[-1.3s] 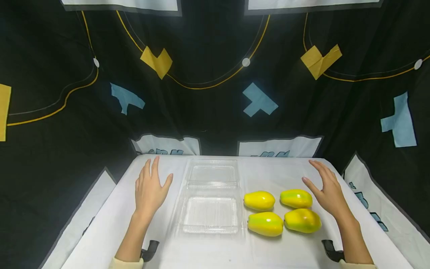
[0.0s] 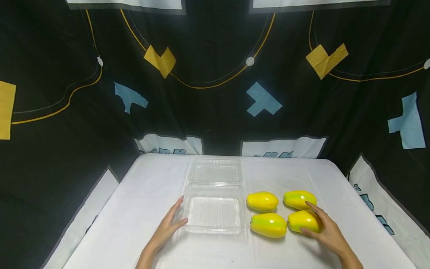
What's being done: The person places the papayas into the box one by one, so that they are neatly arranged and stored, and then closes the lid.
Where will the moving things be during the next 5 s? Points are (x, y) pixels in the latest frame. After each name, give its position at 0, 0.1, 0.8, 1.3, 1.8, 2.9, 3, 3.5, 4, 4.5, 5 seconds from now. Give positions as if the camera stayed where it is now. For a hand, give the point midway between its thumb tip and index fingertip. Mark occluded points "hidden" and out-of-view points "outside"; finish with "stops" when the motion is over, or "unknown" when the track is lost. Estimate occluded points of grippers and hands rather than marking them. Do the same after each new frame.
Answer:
yellow papaya: (304, 222) (304, 222) (306, 222) (306, 222) (305, 225) (306, 223) (304, 221) (284, 204) (247, 192) (213, 187) (202, 190)
right hand: (296, 213) (295, 214) (296, 219) (298, 219) (297, 221) (297, 219) (296, 217) (276, 202) (241, 191) (208, 187) (196, 189)

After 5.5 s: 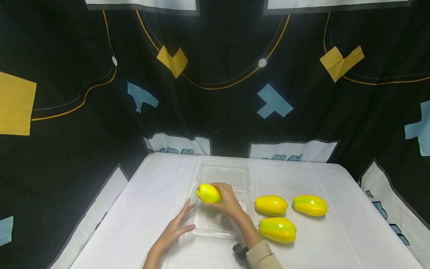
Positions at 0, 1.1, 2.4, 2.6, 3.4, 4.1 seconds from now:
yellow papaya: (209, 194) (206, 197) (207, 200) (208, 201) (211, 203) (211, 203)
right hand: (204, 194) (201, 197) (202, 195) (202, 196) (223, 190) (264, 205)

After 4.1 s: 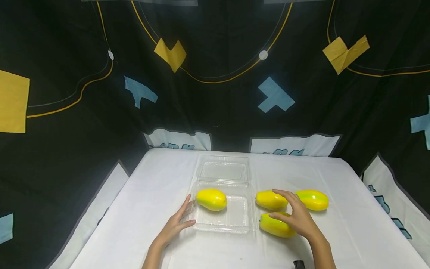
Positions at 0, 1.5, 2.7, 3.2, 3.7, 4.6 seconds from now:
yellow papaya: (277, 225) (277, 215) (236, 178) (231, 190) (231, 193) (230, 196)
right hand: (265, 201) (271, 213) (232, 178) (226, 188) (227, 190) (225, 194)

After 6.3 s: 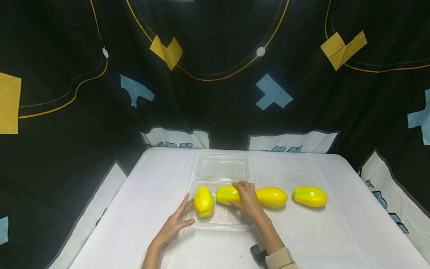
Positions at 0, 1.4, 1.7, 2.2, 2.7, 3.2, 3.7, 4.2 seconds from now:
yellow papaya: (272, 197) (272, 197) (272, 197) (268, 196) (266, 188) (234, 192) (212, 200) (204, 207)
right hand: (225, 192) (255, 183) (259, 190) (262, 195) (260, 187) (227, 190) (206, 199) (198, 204)

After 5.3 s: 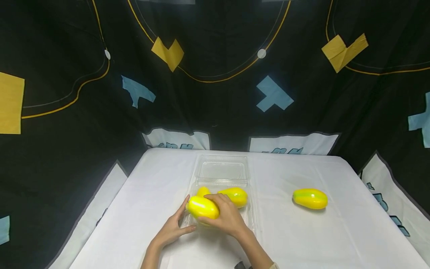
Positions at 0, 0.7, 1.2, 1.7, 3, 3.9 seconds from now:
right hand: (196, 205) (194, 205) (200, 205) (206, 204) (204, 205) (201, 207)

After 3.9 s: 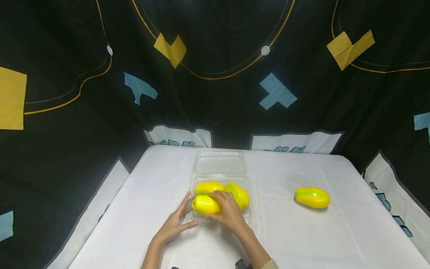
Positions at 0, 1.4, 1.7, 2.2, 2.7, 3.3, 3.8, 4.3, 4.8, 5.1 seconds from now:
yellow papaya: (312, 197) (312, 197) (312, 197) (312, 197) (312, 197) (309, 196) (309, 197) (298, 202) (276, 191) (259, 191)
right hand: (202, 204) (202, 204) (207, 199) (249, 177) (292, 178) (302, 193) (303, 195) (291, 198) (271, 189) (254, 189)

